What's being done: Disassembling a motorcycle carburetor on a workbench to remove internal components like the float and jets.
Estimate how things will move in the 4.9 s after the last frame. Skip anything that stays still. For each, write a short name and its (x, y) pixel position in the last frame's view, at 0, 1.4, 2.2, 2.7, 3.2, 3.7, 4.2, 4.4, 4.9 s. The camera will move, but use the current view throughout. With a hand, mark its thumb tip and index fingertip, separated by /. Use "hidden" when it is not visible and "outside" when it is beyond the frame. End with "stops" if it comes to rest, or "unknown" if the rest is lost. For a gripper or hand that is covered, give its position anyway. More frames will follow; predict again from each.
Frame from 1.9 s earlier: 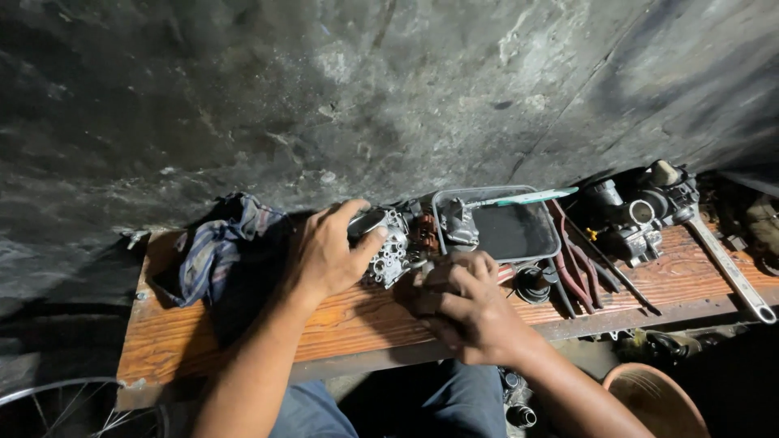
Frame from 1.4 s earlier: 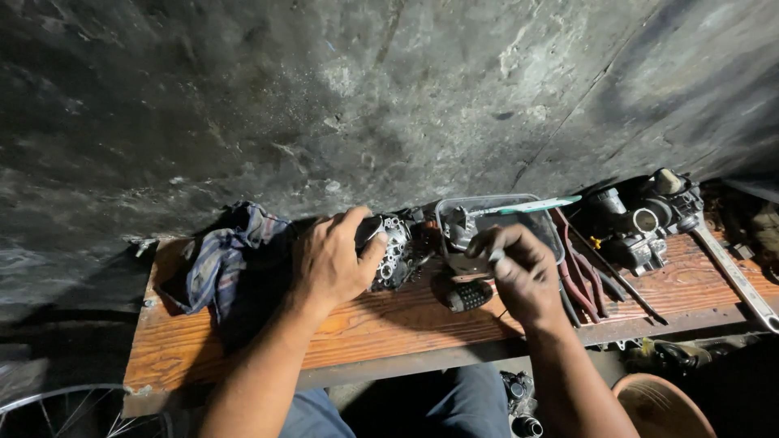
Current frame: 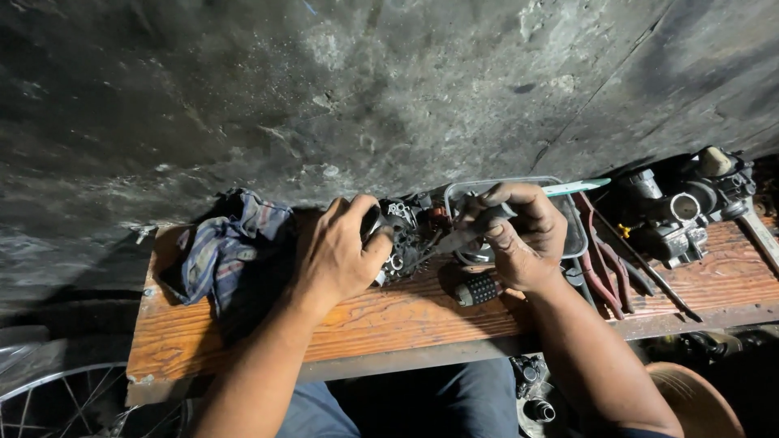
grey-handled screwdriver: (460, 238) (456, 256) (464, 248) (460, 249) (459, 244) (458, 242) (457, 249) (458, 249) (458, 241)
right hand: (491, 223)/(492, 199) (479, 270)/(487, 238) (475, 259)/(490, 220) (472, 263)/(490, 224) (490, 248)/(504, 215) (488, 245)/(506, 209) (494, 252)/(508, 229) (489, 255)/(501, 234) (484, 246)/(508, 214)

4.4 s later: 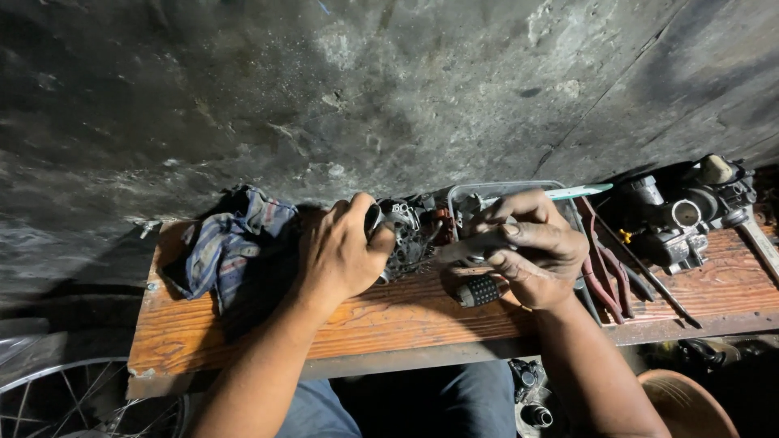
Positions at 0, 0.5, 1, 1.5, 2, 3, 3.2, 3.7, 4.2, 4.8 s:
grey-handled screwdriver: (463, 249) (461, 242) (460, 246) (462, 240) (468, 239) (460, 234) stops
left hand: (385, 228)/(373, 217) (389, 227)/(373, 220) (389, 227)/(373, 217) (388, 227)/(373, 217) (406, 239)/(382, 226) (391, 229)/(367, 216) stops
right hand: (493, 255)/(505, 235) (488, 247)/(512, 216) (492, 249)/(518, 226) (488, 239)/(524, 208) (502, 234)/(525, 208) (488, 226)/(494, 184) (483, 232)/(490, 193) (485, 225)/(488, 184) (485, 224)/(492, 177) (482, 223)/(489, 184)

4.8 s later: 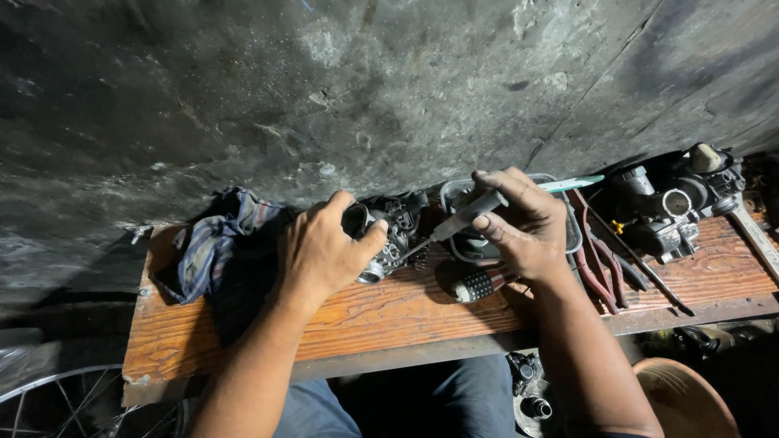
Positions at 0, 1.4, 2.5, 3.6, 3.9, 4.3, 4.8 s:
right hand: (475, 218)/(481, 178) (478, 221)/(490, 178) (486, 217)/(500, 181) (480, 219)/(499, 188) (479, 221)/(495, 180) (474, 226)/(492, 184) (483, 225)/(503, 183)

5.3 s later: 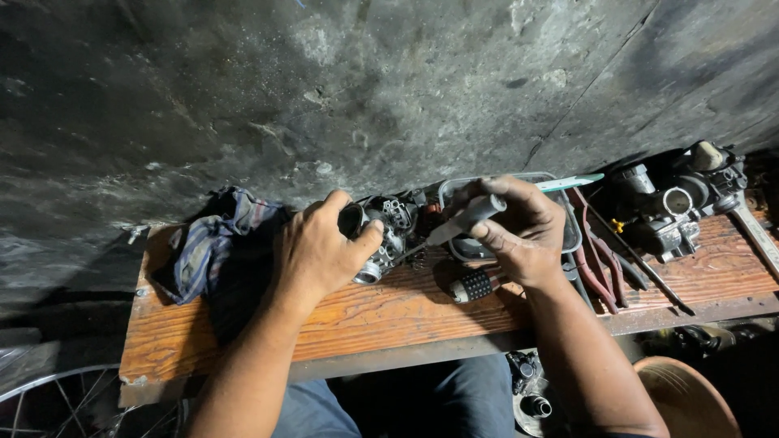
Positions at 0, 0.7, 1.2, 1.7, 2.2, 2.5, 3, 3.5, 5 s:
right hand: (471, 224)/(485, 182) (475, 226)/(486, 179) (479, 222)/(496, 174) (478, 222)/(492, 184) (475, 232)/(490, 192) (479, 222)/(495, 168) (480, 215)/(496, 163) (478, 219)/(486, 183) (485, 209)/(499, 165)

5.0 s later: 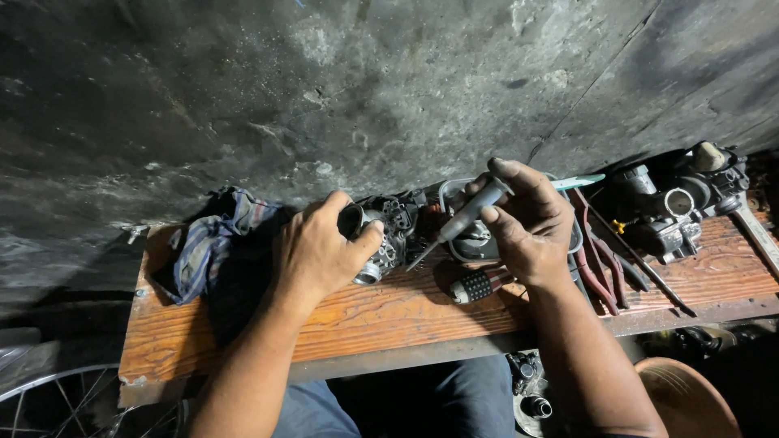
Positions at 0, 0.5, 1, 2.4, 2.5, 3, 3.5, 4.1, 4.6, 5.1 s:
grey-handled screwdriver: (458, 224) (472, 290) (462, 297) (451, 303) (453, 303) (458, 304) (467, 302) (496, 300) (510, 302) (517, 300)
small thin carburetor jet: hidden hidden hidden hidden hidden hidden hidden (433, 250) (445, 248) (456, 250)
left hand: (380, 226)/(355, 220) (386, 224)/(350, 216) (397, 226)/(359, 214) (400, 223)/(362, 210) (397, 220)/(359, 207) (394, 221)/(358, 206) (379, 217)/(356, 206) (383, 219)/(356, 208) (386, 221)/(359, 207) (386, 227)/(361, 212)
right hand: (485, 210)/(499, 166) (433, 239)/(437, 232) (414, 256)/(410, 252) (421, 262)/(429, 252) (426, 260)/(427, 247) (424, 265)/(435, 257) (423, 257)/(423, 244) (447, 257)/(447, 244) (456, 259)/(452, 242) (470, 258)/(468, 243)

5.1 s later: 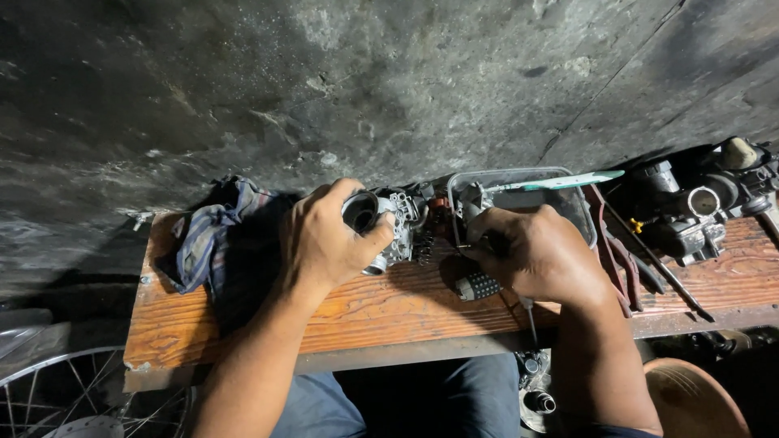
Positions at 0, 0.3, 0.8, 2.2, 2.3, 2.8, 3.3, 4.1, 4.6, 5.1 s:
grey-handled screwdriver: (526, 301) (528, 300) (524, 297) (536, 285) (531, 279) (491, 283) (469, 305) (463, 301) stops
left hand: (392, 221)/(366, 206) (392, 221)/(366, 204) (391, 221)/(365, 204) (392, 221)/(366, 207) (392, 221)/(366, 206) (380, 225)/(369, 204) (366, 229)/(371, 194) (371, 205)/(392, 189) (388, 221)/(395, 190) (402, 237)/(389, 182)
right hand: (478, 255)/(476, 240) (482, 252)/(477, 234) (477, 251)/(471, 232) (494, 238)/(491, 213) (498, 221)/(495, 205) (477, 207)/(488, 209) (432, 246)/(438, 251) (439, 239)/(445, 248) (435, 238)/(443, 242) (432, 237)/(433, 233)

